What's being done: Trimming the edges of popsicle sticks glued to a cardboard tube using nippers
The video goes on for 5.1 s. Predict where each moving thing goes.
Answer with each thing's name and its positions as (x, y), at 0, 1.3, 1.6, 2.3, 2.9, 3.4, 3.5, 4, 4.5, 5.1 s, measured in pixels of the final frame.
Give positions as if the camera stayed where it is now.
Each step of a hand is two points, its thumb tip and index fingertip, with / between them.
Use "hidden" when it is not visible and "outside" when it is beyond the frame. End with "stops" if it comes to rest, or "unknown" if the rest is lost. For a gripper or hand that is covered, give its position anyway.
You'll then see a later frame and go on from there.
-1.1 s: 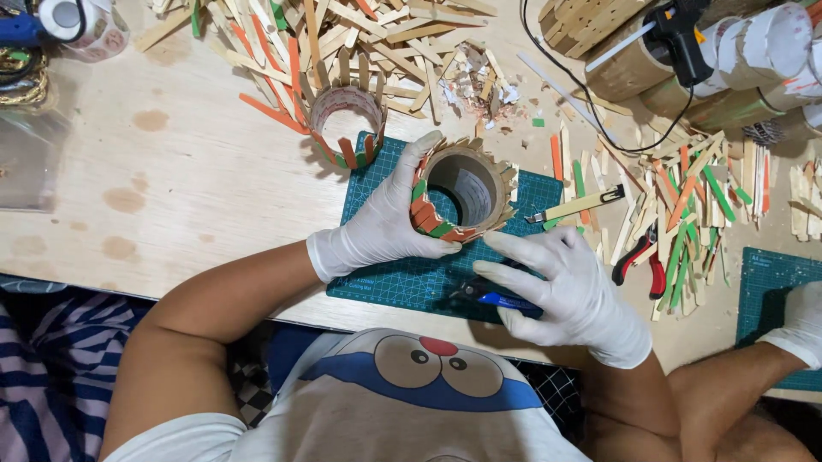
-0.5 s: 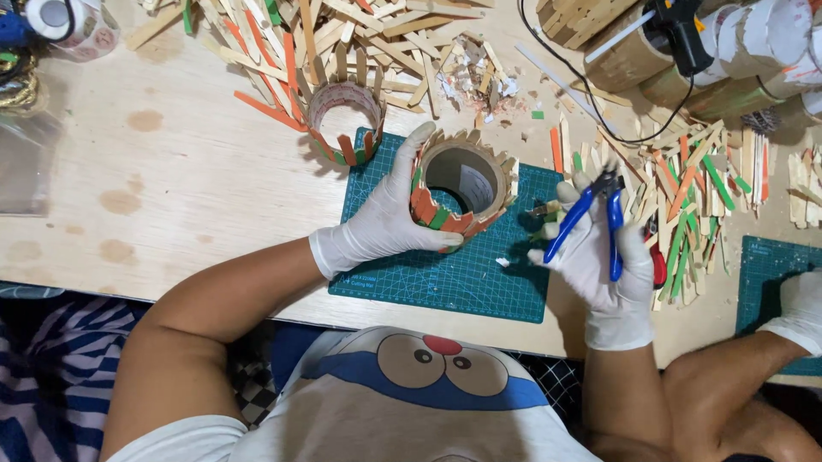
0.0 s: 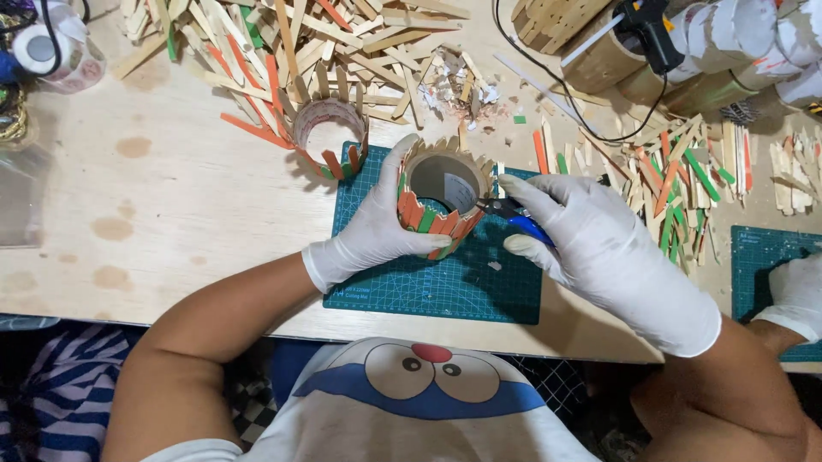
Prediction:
blue-handled nippers: (518, 218) (498, 220) (498, 220) (498, 213) (498, 206) (501, 201) stops
right hand: (506, 244)/(508, 179) (495, 236)/(498, 184) (497, 240)/(499, 187) (500, 235)/(502, 185) (509, 218)/(493, 177) (523, 205)/(513, 186) (521, 202)/(512, 184) (517, 214)/(519, 188) (501, 220)/(516, 176) (493, 219)/(525, 187)

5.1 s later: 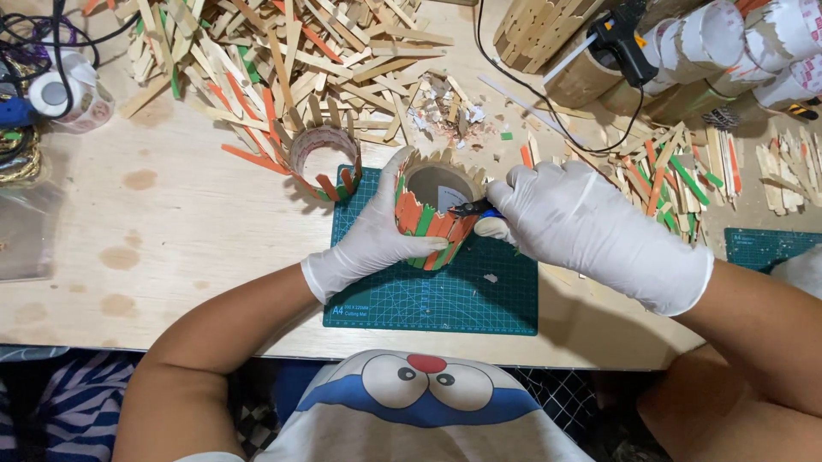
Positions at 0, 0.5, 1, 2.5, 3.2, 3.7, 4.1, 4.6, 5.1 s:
cardboard tube covered in orange and green popsicle sticks: (438, 209) (438, 208) (437, 209) (440, 217) (440, 217) (439, 222) (437, 219) (434, 218) (420, 252)
blue-handled nippers: (487, 210) (488, 207) (487, 202) (500, 202) (498, 205) (497, 208) (493, 206) (507, 187) (513, 203)
left hand: (444, 245)/(407, 149) (441, 242)/(410, 148) (441, 241)/(411, 146) (432, 243)/(418, 156) (432, 242)/(418, 155) (431, 246)/(419, 157) (431, 244)/(417, 154) (426, 238)/(409, 159) (392, 252)/(452, 199)
right hand: (483, 231)/(512, 199) (498, 222)/(518, 203) (479, 213)/(512, 192) (491, 225)/(520, 187) (489, 229)/(515, 193) (491, 233)/(509, 199) (486, 225)/(514, 193) (496, 210)/(518, 183) (510, 208)/(502, 204)

